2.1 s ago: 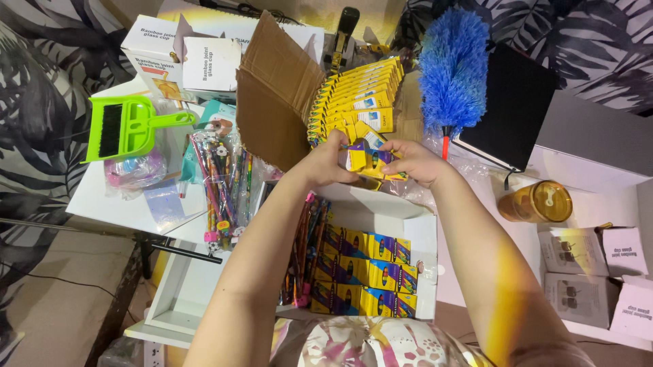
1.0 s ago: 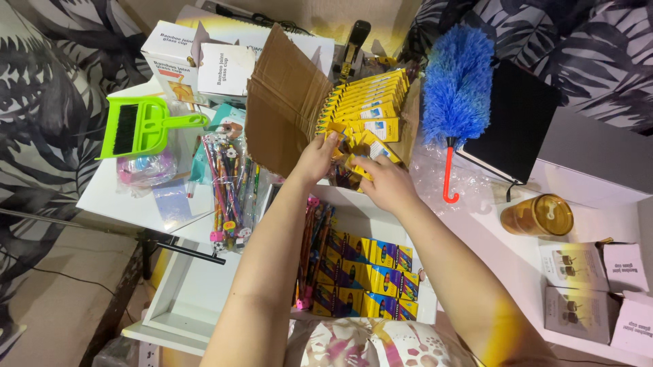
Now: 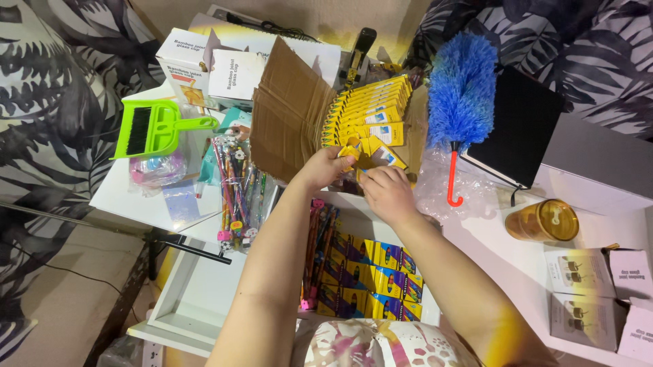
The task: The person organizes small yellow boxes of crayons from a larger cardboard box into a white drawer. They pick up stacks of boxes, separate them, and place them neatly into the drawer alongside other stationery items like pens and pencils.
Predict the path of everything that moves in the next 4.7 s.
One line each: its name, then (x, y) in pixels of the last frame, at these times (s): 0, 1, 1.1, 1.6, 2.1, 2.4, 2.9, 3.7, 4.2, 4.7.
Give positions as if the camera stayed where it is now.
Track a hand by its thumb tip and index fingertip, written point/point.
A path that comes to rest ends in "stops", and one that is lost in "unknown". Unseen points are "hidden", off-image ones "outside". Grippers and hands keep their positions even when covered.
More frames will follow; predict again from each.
yellow crayon box: (349, 154) (369, 151) (383, 169) (383, 230) (395, 227) (370, 222) (362, 226) stops
yellow crayon box: hidden hidden hidden hidden hidden hidden hidden (402, 187) (411, 195) (390, 192)
left hand: (360, 163)/(354, 160) (381, 185)/(377, 156) (388, 203)/(390, 172) (378, 221)/(368, 211) (387, 229)/(372, 212) (350, 226)/(345, 220) (364, 255)/(342, 230) (387, 200)/(389, 170) (379, 194)/(386, 189) (379, 194)/(383, 190)
right hand: (363, 188)/(362, 186) (405, 183)/(411, 156) (406, 188)/(420, 147) (391, 235)/(399, 221) (406, 238)/(408, 220) (380, 231)/(377, 218) (380, 212)/(374, 201) (408, 206)/(410, 189) (418, 202)/(424, 199) (385, 211)/(383, 185)

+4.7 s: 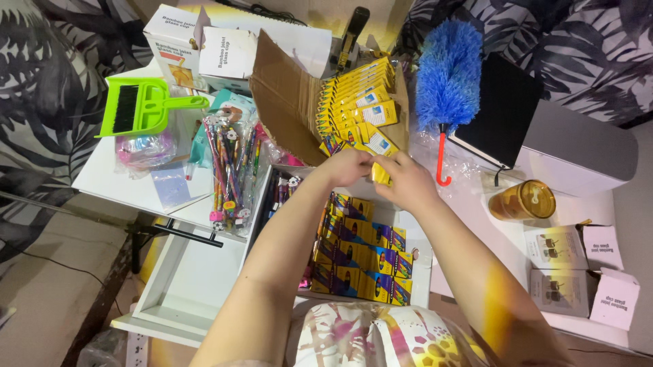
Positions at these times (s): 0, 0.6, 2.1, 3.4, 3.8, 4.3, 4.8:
yellow crayon box: (383, 171) (399, 178) (382, 165) (399, 228) (410, 222) (424, 216) (393, 215)
yellow crayon box: hidden hidden (331, 122) (399, 191) (401, 197) (388, 194) (369, 210)
left hand: (372, 174)/(375, 172) (368, 174)/(377, 164) (329, 112)/(332, 121) (413, 205)/(408, 177) (407, 222)/(413, 202) (410, 210)/(438, 194) (382, 210)/(371, 189)
right hand: (378, 191)/(377, 165) (397, 193)/(411, 176) (392, 180)/(392, 177) (402, 218)/(405, 216) (447, 203)/(443, 202) (421, 213)/(424, 201) (405, 225)/(410, 212)

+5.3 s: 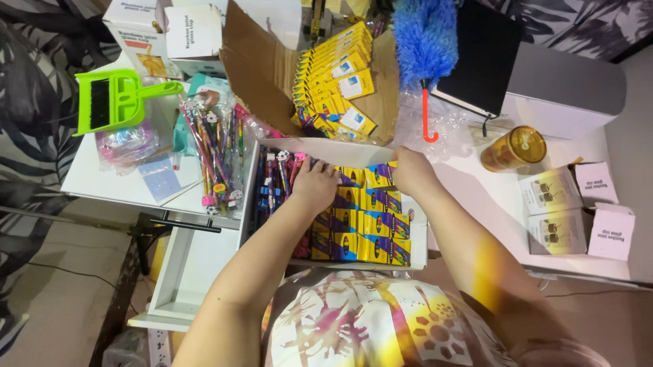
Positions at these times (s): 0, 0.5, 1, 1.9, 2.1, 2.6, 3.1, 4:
stack of yellow crayon boxes: hidden hidden (330, 118) (327, 119) (330, 116) (381, 89) (344, 149) (256, 198)
left hand: (331, 186)/(337, 178) (331, 187)/(333, 183) (325, 192)/(326, 189) (317, 201)/(323, 188) (319, 204)/(324, 184) (367, 144)/(337, 103) (336, 136)/(332, 132) (247, 193)/(244, 186)
right hand: (397, 176)/(394, 167) (391, 183)/(391, 186) (397, 190)/(396, 191) (334, 157)/(342, 143) (350, 143)/(354, 125) (378, 132)/(392, 105) (379, 148)/(381, 146) (370, 190)/(367, 173)

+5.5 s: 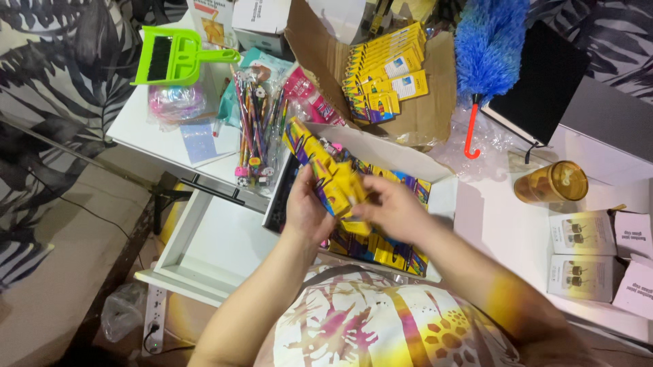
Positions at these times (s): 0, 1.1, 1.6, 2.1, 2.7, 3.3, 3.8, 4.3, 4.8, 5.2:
stack of yellow crayon boxes: (329, 178) (335, 180) (274, 210) (248, 236) (315, 198) (294, 168) (279, 194) (337, 220) (312, 206) (392, 183)
yellow crayon box: hidden (382, 165) (414, 178) (368, 179) (363, 172) (370, 172) (370, 172) (370, 172) hidden hidden
yellow crayon box: hidden hidden hidden hidden hidden (432, 182) (404, 187) (411, 189) (419, 190) hidden
yellow crayon box: hidden hidden hidden hidden hidden hidden hidden (404, 165) (371, 175) (371, 174)
left hand: (311, 168)/(318, 172) (324, 154)/(334, 167) (253, 181)/(276, 192) (225, 215)/(246, 222) (295, 166)/(324, 176) (281, 158)/(294, 163) (278, 187)/(281, 181) (333, 189)/(343, 194) (302, 201)/(301, 185) (393, 175)/(384, 170)
right hand: (349, 218)/(350, 198) (397, 194)/(382, 188) (415, 177)/(419, 164) (364, 190)/(368, 167) (364, 192)/(370, 179) (433, 198)/(440, 185) (405, 205)/(403, 193) (404, 175)/(411, 154) (360, 194)/(358, 184) (390, 198)/(403, 152)

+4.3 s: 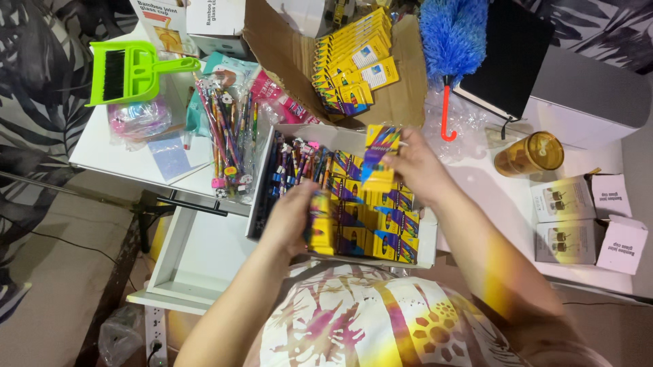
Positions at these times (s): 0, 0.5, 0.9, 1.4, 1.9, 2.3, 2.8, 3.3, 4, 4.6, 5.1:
stack of yellow crayon boxes: (320, 222) (294, 210) (372, 177) (390, 183) (390, 179) (390, 179) hidden hidden hidden hidden hidden
yellow crayon box: (381, 158) (351, 170) (351, 169) (351, 168) (351, 168) (351, 168) hidden hidden hidden hidden hidden
stack of yellow crayon boxes: hidden hidden hidden (361, 85) (361, 85) (353, 86) (393, 128) (325, 166) (269, 200) (301, 165) (284, 184)
yellow crayon box: hidden hidden hidden hidden hidden hidden hidden (401, 181) (389, 199) hidden hidden
left hand: (312, 192)/(324, 195) (283, 207)/(280, 191) (371, 170)/(361, 165) (367, 234)/(347, 201) (366, 235)/(351, 199) (364, 233)/(350, 200) (379, 166)/(348, 140) (312, 160)/(309, 159) (251, 198)/(256, 192) (293, 165)/(294, 160) (264, 189)/(264, 181)
right hand: (382, 168)/(387, 146) (342, 190)/(339, 181) (372, 193)/(379, 144) (399, 204)/(404, 192) (355, 120)/(354, 111) (348, 127)/(347, 92) (383, 146)/(383, 115) (414, 194)/(404, 168) (387, 208)/(385, 197) (361, 187)/(360, 168) (355, 192)/(360, 174)

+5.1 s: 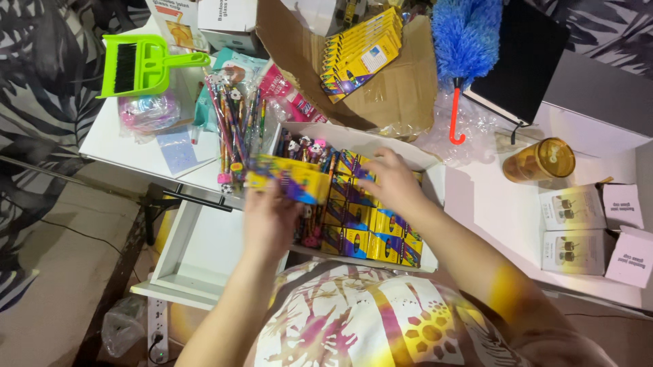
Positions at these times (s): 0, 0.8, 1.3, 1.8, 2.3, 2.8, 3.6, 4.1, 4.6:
stack of yellow crayon boxes: (289, 179) (358, 165) stops
yellow crayon box: hidden (449, 185) (398, 171) stops
stack of yellow crayon boxes: (359, 59) (359, 59) (359, 59) (359, 59) (353, 56) (355, 58) (410, 142) (387, 220) (380, 217)
left hand: (269, 183)/(269, 175) (362, 184)/(341, 170) (368, 202)/(362, 173) (378, 211)/(367, 174) (351, 202)/(356, 175) (339, 199)/(347, 184) (299, 209)/(302, 188) (351, 248)/(363, 203) (352, 236)/(364, 204)
right hand: (360, 190)/(366, 172) (447, 191)/(465, 164) (401, 182)/(421, 170) (383, 170)/(384, 171) (353, 90)/(344, 38) (357, 93)/(348, 54) (409, 162)/(401, 126) (371, 232)/(377, 201) (403, 242)/(393, 208)

